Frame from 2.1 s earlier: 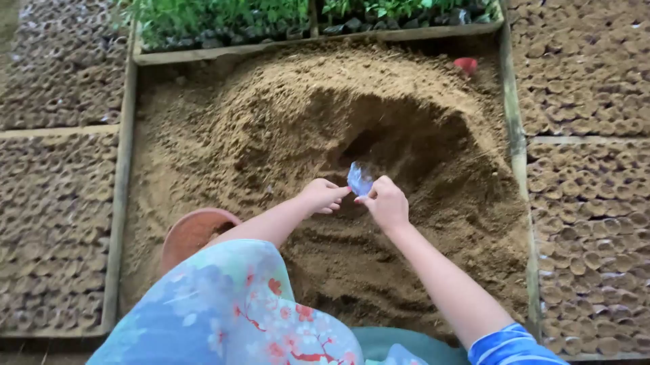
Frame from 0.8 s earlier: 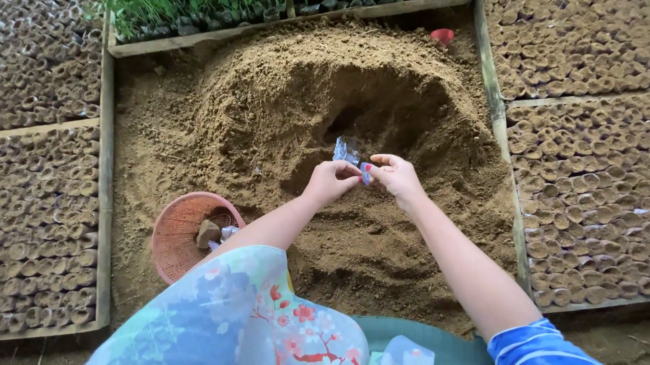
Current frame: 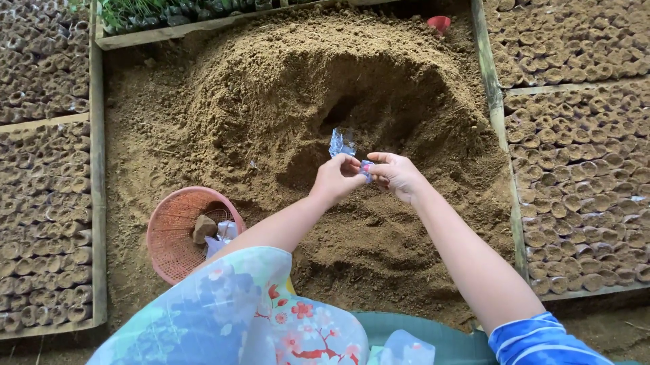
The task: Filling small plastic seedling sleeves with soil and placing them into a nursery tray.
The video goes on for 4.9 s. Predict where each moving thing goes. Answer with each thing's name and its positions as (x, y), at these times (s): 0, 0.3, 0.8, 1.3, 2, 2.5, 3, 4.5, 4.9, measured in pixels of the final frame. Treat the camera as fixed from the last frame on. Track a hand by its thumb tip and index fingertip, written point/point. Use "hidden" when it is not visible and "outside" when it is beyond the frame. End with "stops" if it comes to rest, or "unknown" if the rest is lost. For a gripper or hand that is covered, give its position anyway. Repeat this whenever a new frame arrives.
small clear plastic seedling sleeve: (366, 171) (364, 171) (352, 181) (375, 199) (369, 195) (370, 194) (372, 194) (362, 185) (367, 191)
left hand: (364, 178)/(359, 166) (360, 178)/(358, 170) (343, 186)/(353, 186) (368, 204)/(372, 200) (367, 202)/(372, 192) (367, 199)/(372, 192) (371, 199)/(373, 195) (359, 193)/(365, 179) (369, 200)/(372, 186)
right hand: (363, 167)/(367, 154) (361, 181)/(364, 162) (363, 204)/(364, 207) (398, 212)/(399, 211) (392, 211)/(398, 211) (404, 155)/(400, 179) (395, 147)/(391, 176) (399, 193)/(403, 194) (379, 212)/(389, 215)

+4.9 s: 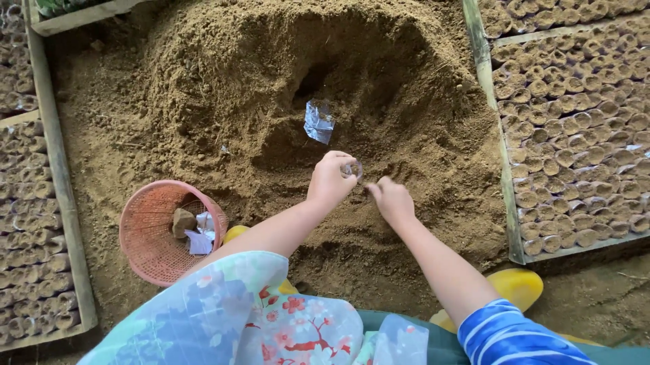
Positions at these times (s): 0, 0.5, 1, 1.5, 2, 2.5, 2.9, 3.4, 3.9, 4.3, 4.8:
small clear plastic seedling sleeve: (350, 169) (360, 170) (353, 170) (345, 161) (339, 157) (333, 157) (333, 159) (337, 159) (350, 168) (343, 167) (338, 164)
left hand: (352, 179)/(355, 163) (361, 178)/(366, 164) (356, 180)/(360, 163) (349, 172)/(353, 154) (339, 166)/(342, 141) (337, 167)/(339, 147) (342, 161)/(342, 149) (348, 169)/(343, 145) (359, 178)/(356, 156) (352, 180)/(349, 160) (342, 177)/(345, 159)
right hand: (366, 189)/(377, 191) (406, 115)/(386, 140) (387, 116)/(374, 150) (351, 150)/(354, 142) (354, 159)/(353, 150) (348, 163)/(335, 143) (335, 159)/(338, 147) (361, 135)/(370, 129) (380, 200)/(382, 193) (369, 159)/(360, 154) (353, 158)/(344, 147)

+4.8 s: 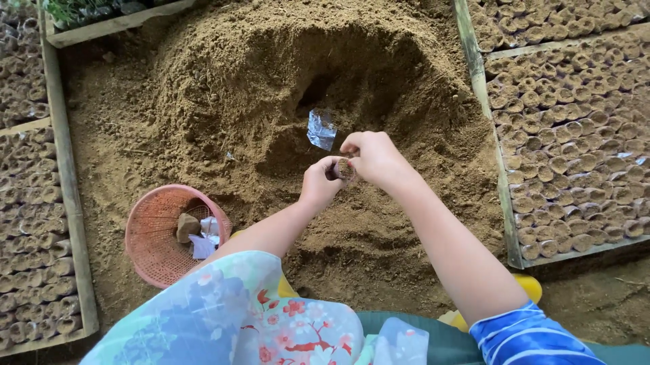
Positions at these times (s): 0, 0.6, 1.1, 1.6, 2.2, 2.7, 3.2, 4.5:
left hand: (343, 181)/(346, 164) (337, 176)/(343, 156) (342, 177)/(345, 162) (347, 174)/(351, 156) (349, 175)/(348, 156) (357, 172)/(347, 153) (353, 172)/(344, 154) (352, 176)/(345, 158)
right hand: (354, 163)/(345, 153) (348, 165)/(362, 171) (343, 165)/(357, 161) (338, 167)/(352, 148) (340, 166)/(352, 148) (368, 211)/(373, 199) (367, 155)/(348, 156) (342, 162)/(343, 157)

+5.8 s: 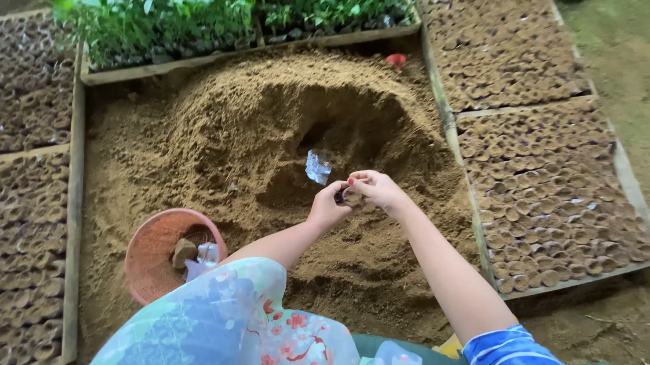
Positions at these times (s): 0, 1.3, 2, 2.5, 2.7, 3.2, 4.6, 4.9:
small clear plastic seedling sleeve: (348, 196) (378, 199) (422, 206) (438, 196) (459, 194) (512, 208) (649, 235) outside
left hand: (356, 208)/(354, 187) (386, 213)/(384, 190) (430, 225)/(429, 191) (443, 213)/(442, 182) (444, 205)/(445, 179) (456, 237)/(433, 180) unknown
right hand: (346, 181)/(352, 176) (435, 179)/(434, 160) (416, 201)/(417, 198) (432, 196)/(429, 192) (452, 193)/(448, 190) (499, 211)/(500, 209) (639, 237)/outside (625, 202)/(623, 208)

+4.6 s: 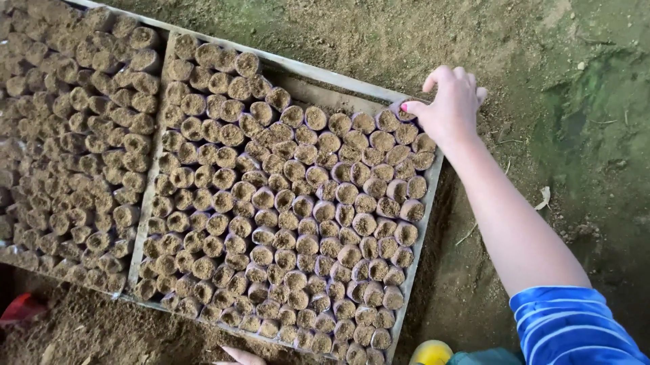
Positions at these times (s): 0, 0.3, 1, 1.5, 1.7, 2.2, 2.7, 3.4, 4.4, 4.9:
small clear plastic seedling sleeve: (405, 109) (421, 123) hidden hidden hidden hidden hidden hidden hidden hidden
right hand: (403, 105)/(424, 94) (342, 149)/(348, 159) outside outside outside outside outside outside outside outside

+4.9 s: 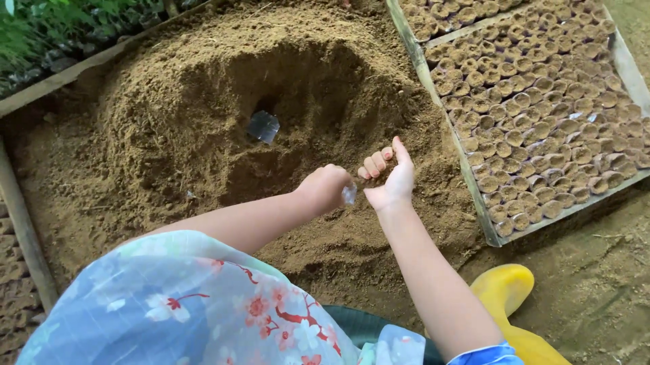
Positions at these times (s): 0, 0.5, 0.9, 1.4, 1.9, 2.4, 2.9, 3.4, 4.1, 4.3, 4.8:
small clear plastic seedling sleeve: (348, 194) (347, 197) (345, 194) (323, 185) (324, 187) (325, 188) (321, 189) (316, 190) (319, 193) (328, 196) (329, 193)
left hand: (340, 203)/(348, 192) (342, 206)/(345, 197) (344, 199)/(345, 185) (331, 195)/(339, 176) (332, 194)/(336, 174) (330, 196)/(336, 180) (330, 197)/(340, 175) (328, 199)/(332, 169) (330, 209)/(330, 180) (338, 209)/(339, 183) (336, 207)/(335, 183)
right hand: (397, 139)/(390, 161) (383, 142)/(374, 164) (367, 149)/(357, 172) (348, 170)/(351, 155) (338, 188)/(335, 174) (351, 163)/(351, 155) (336, 188)/(340, 175) (345, 190)/(331, 169) (365, 213)/(373, 212) (353, 207)/(366, 217) (338, 176)/(352, 181)

